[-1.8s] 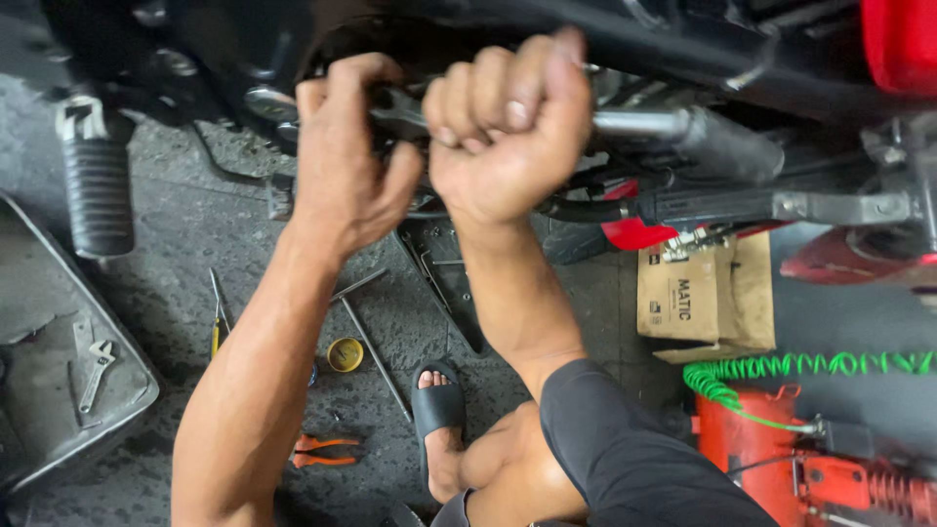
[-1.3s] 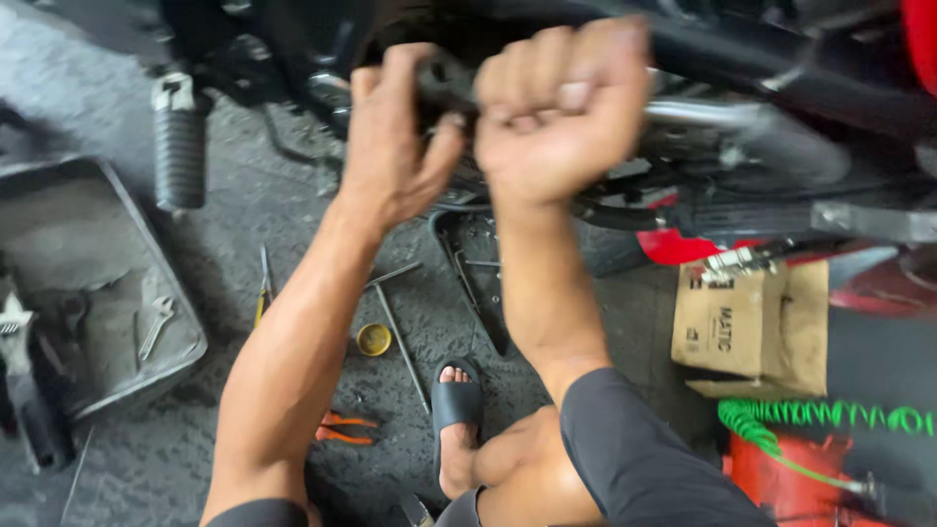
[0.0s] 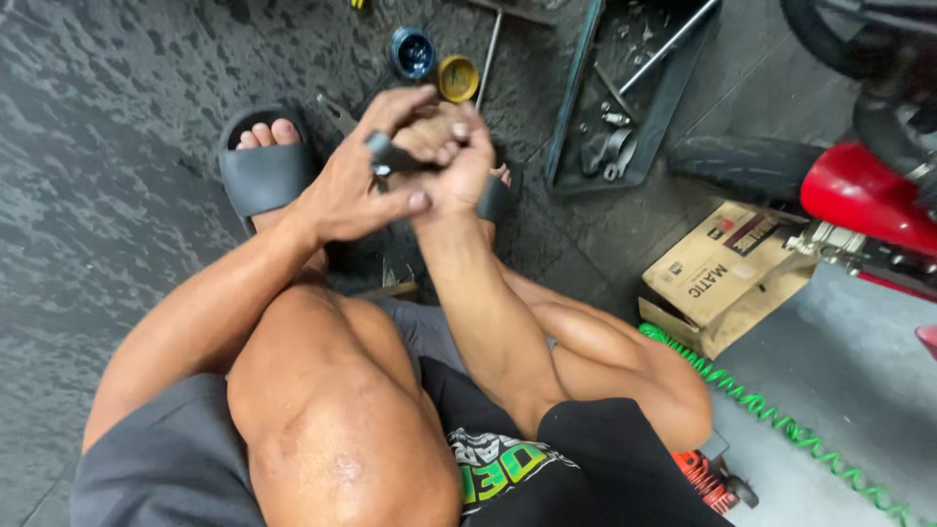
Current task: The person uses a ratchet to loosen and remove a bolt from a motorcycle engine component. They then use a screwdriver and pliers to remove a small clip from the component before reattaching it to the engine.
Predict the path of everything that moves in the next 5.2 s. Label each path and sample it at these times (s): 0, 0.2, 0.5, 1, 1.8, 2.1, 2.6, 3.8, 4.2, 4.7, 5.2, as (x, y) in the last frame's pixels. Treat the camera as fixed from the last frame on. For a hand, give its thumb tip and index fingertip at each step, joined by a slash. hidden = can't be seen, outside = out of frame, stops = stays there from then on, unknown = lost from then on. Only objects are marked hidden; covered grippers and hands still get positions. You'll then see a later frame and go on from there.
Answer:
black metal kick-start lever: (389, 152) (355, 160) (360, 170) (334, 197) (193, 84) (232, 55) (228, 39) (248, 161) (254, 158) (278, 173) (272, 168)
small yellow-and-black screwdriver: hidden hidden hidden hidden hidden hidden outside (244, 126) (252, 127) (300, 161) (325, 159)
left hand: (424, 192)/(424, 104) (406, 161)/(418, 133) (395, 180)/(372, 167) (384, 212)/(337, 201) (257, 134)/(190, 88) (283, 84)/(231, 57) (283, 79)/(221, 39) (295, 192)/(242, 153) (296, 191)/(245, 158) (298, 205)/(302, 172) (303, 194)/(257, 182)
right hand: (470, 99)/(467, 137) (432, 108)/(413, 126) (408, 153)/(391, 161) (438, 166)/(429, 181) (414, 105)/(418, 105) outside outside (260, 133)/(235, 106) (261, 134)/(244, 109) (275, 192)/(303, 144) (288, 180)/(313, 152)

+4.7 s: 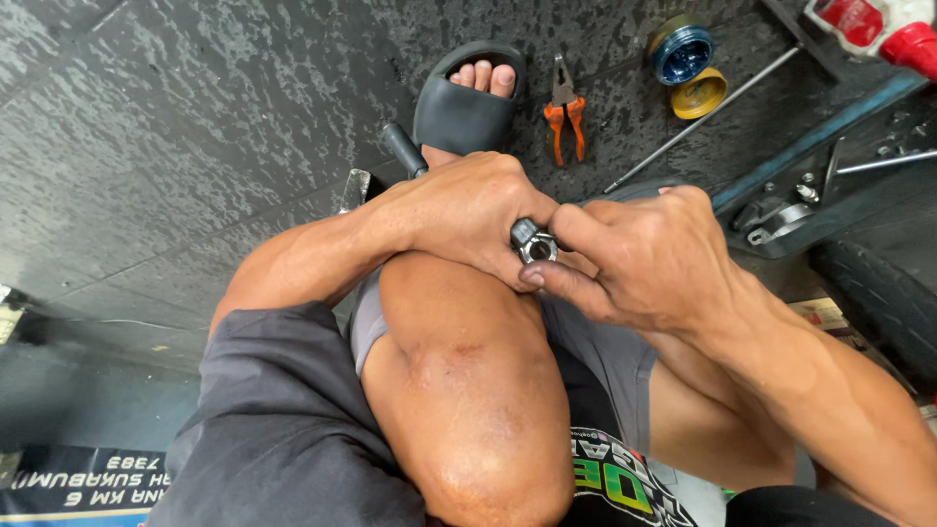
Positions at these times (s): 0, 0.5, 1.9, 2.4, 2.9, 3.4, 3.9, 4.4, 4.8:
black metal kick-start lever: (527, 237) (522, 225) (529, 216) (508, 223) (514, 214) (506, 204) (508, 211) (523, 204) (532, 205)
small yellow-and-black screwdriver: (564, 255) (583, 260) (625, 232) (634, 195) (634, 197) (645, 211) (633, 204) (665, 223) (617, 231)
small dark metal clip: hidden hidden (569, 224) (582, 202) (580, 202) (573, 194) (578, 202) (594, 212) (554, 219)
left hand: (535, 281)/(548, 246) (539, 265)/(501, 229) (555, 236)/(521, 193) (569, 222)/(566, 178) (562, 220)/(572, 183) (556, 203)/(573, 175) (554, 204)/(590, 172) (561, 202)/(578, 156) (552, 218)/(574, 154)
right hand: (531, 276)/(577, 246) (544, 265)/(578, 249) (578, 232)/(589, 214) (602, 207)/(594, 199) (599, 208)/(596, 198) (594, 209)/(598, 192) (586, 203)/(581, 184) (601, 222)/(607, 203) (565, 231)/(570, 212)

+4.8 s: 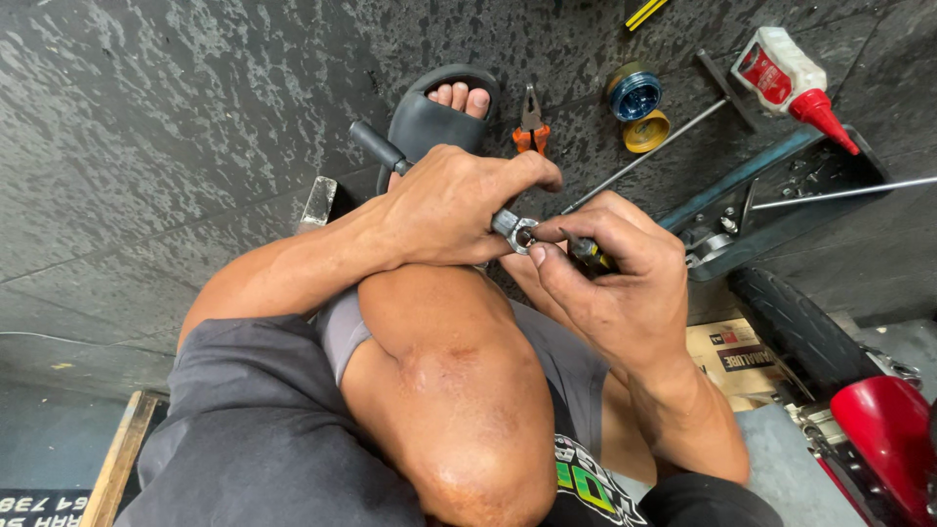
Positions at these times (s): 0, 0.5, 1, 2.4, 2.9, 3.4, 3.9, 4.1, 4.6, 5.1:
black metal kick-start lever: (507, 224) (512, 231) (517, 244) (504, 240) (504, 230) (474, 144) (505, 107) (515, 146) (496, 111) (510, 141)
small yellow-and-black screwdriver: (586, 250) (586, 237) (577, 237) (531, 246) (528, 229) (549, 137) hidden hidden hidden (569, 179)
left hand: (523, 236)/(547, 180) (531, 246)/(551, 186) (534, 260)/(548, 201) (520, 293)/(511, 234) (519, 281)/(517, 225) (500, 196)/(492, 120) (541, 155)/(525, 89) (552, 197)/(534, 121) (543, 135)/(522, 96) (539, 175)/(509, 124)
right hand: (539, 248)/(544, 231) (537, 252)/(542, 237) (535, 258)/(540, 224) (537, 246)/(524, 245) (534, 231)/(528, 229) (550, 131)/(553, 138) (546, 151)/(564, 156) (556, 147)/(573, 151) outside (606, 156)/(588, 173)

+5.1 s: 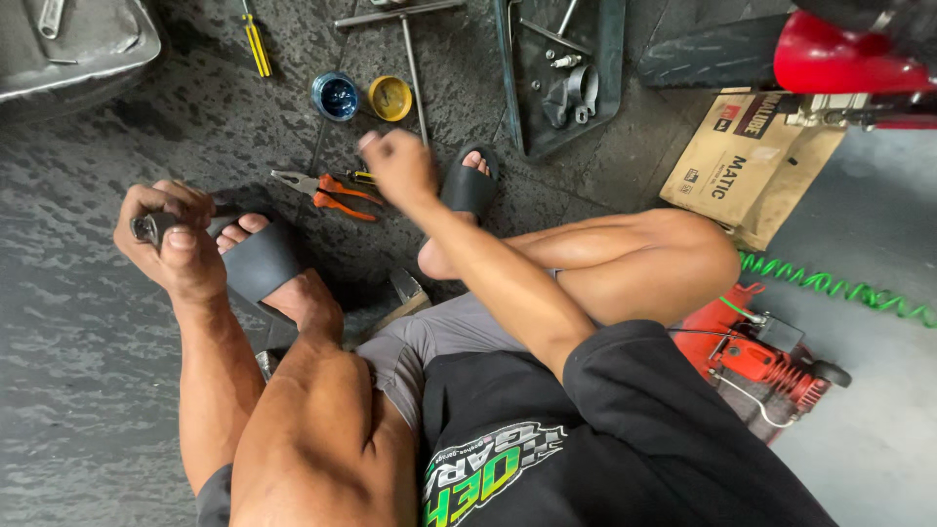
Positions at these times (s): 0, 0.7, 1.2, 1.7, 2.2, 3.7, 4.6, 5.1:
black metal kick-start lever: (158, 225) (188, 187) (180, 190) (217, 213) (237, 213) (263, 210) (226, 231) (245, 220)
L-shaped metal hex key: hidden hidden (571, 3) (297, 168) (257, 228) (265, 247) (220, 255) (239, 244)
left hand: (175, 227)/(180, 210) (231, 200)/(203, 178) (214, 208)/(194, 177) (270, 233)/(223, 198) (290, 241)/(248, 201) (318, 227)/(260, 205) (282, 256)/(239, 219) (287, 251)/(253, 211)
right hand: (360, 132)/(377, 153) (486, 29)/(508, 25) (560, 12)/(555, 7) (343, 206)/(313, 163) (308, 240)/(267, 220) (317, 270)/(276, 240) (273, 275)/(229, 251) (296, 263)/(248, 242)

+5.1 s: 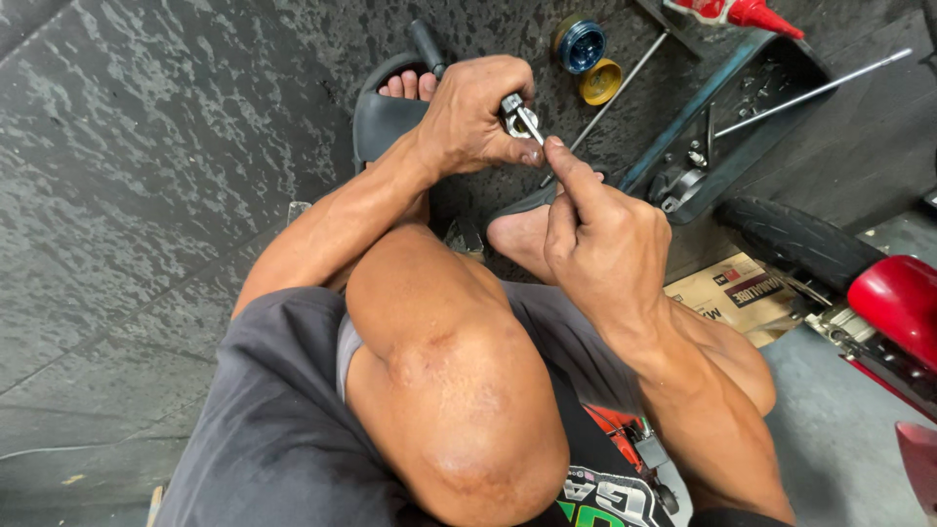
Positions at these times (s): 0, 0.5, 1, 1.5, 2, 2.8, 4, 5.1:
black metal kick-start lever: (512, 110) (530, 122) (472, 143) (728, 386) (538, 296) (489, 334) (465, 316) (461, 322)
L-shaped metal hex key: (537, 136) (680, 321) (579, 334) outside (693, 522) (554, 460) (544, 464) (547, 478)
left hand: (541, 166)/(509, 104) (547, 144)/(537, 119) (486, 103)/(499, 110) (839, 341)/(800, 337) (537, 287)/(556, 283) (436, 368)/(459, 368) (453, 346)/(472, 360) (449, 345)/(464, 367)
right hand: (567, 187)/(552, 142) (580, 202)/(570, 160) (530, 231)/(515, 190) (693, 431)/(708, 398) (617, 421)/(607, 400) (563, 430)/(548, 404) (560, 444)/(547, 398) (561, 446)/(554, 422)

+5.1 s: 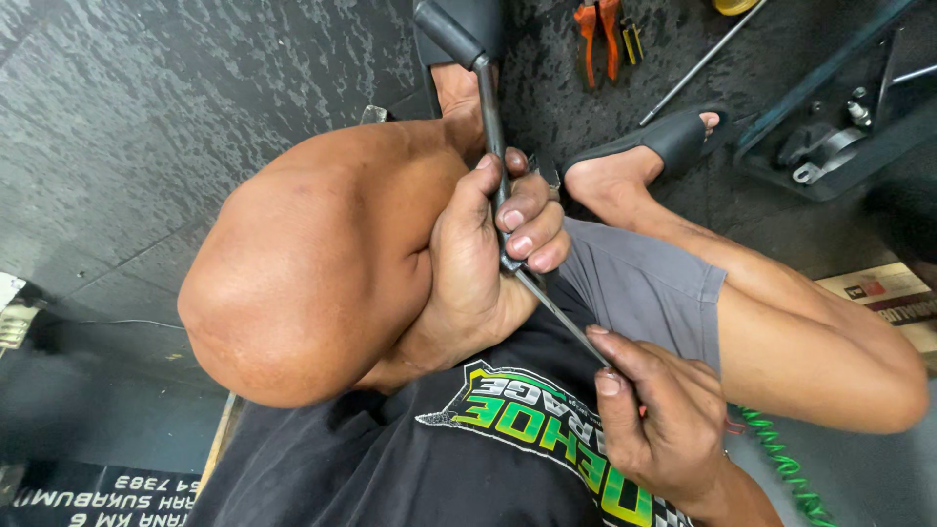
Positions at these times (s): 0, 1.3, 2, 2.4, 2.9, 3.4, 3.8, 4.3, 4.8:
black metal kick-start lever: (493, 139) (512, 157) (517, 156) (518, 144) (522, 133) (549, 133) (625, 68) (612, 101) (610, 152)
small yellow-and-black screwdriver: (631, 41) (631, 41) (631, 41) (631, 41) (631, 41) (631, 41) (634, 45) (786, 69) (694, 274)
L-shaped metal hex key: (565, 322) (554, 315) (553, 314) (549, 328) (626, 314) (599, 91) (531, 101) stops
left hand: (474, 165)/(491, 206) (488, 194)/(492, 244) (505, 194)/(499, 253) (532, 186)/(522, 246) (542, 164)/(546, 206) (553, 155)/(582, 180) (633, 79)/(656, 100) (615, 112)/(640, 136) (615, 162)/(637, 185)
right hand: (603, 363)/(598, 327) (591, 367)/(578, 327) (590, 364)/(578, 327) (592, 367)/(575, 333) (675, 324)/(652, 290) (624, 68)/(631, 58) (630, 68)/(648, 42) (809, 82)/(773, 93) (659, 264)/(685, 223)

